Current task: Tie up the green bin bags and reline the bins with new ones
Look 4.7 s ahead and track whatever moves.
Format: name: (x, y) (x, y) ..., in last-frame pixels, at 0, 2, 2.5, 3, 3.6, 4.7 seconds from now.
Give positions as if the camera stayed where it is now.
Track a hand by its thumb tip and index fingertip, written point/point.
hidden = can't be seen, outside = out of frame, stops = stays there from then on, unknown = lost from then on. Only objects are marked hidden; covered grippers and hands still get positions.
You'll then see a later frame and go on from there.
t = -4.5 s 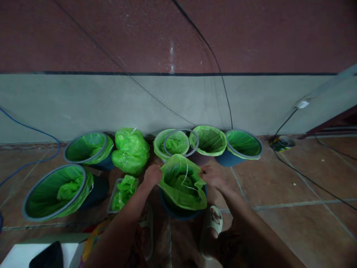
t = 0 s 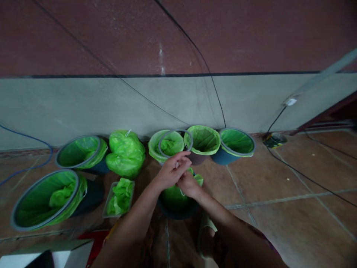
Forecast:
left hand: (188, 162)/(190, 154) (177, 166)/(177, 171) (175, 167)/(176, 170) (176, 166)/(177, 171) (189, 179)/(191, 186) (180, 174)/(181, 175)

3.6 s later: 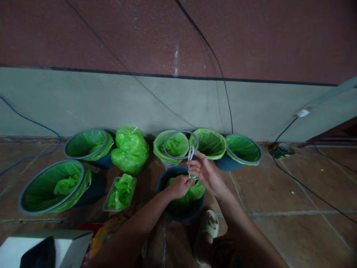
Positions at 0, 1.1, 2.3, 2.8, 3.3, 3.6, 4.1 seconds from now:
left hand: (194, 181)/(195, 188) (185, 175)/(186, 177) (180, 171)/(178, 176) (191, 177)/(190, 177) (186, 174)/(187, 179) (187, 173)/(186, 176) (186, 177)/(187, 175)
right hand: (204, 159)/(194, 156) (187, 182)/(185, 185) (199, 174)/(197, 178) (188, 174)/(193, 183) (187, 175)/(184, 177) (192, 171)/(191, 175) (191, 181)/(193, 186)

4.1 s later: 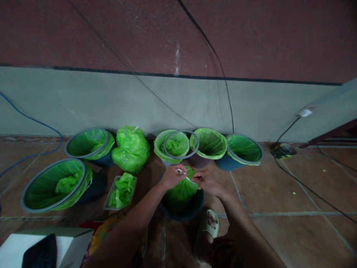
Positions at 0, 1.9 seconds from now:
left hand: (186, 176)/(187, 174) (183, 191)/(184, 183)
right hand: (191, 180)/(193, 185) (193, 176)/(190, 178)

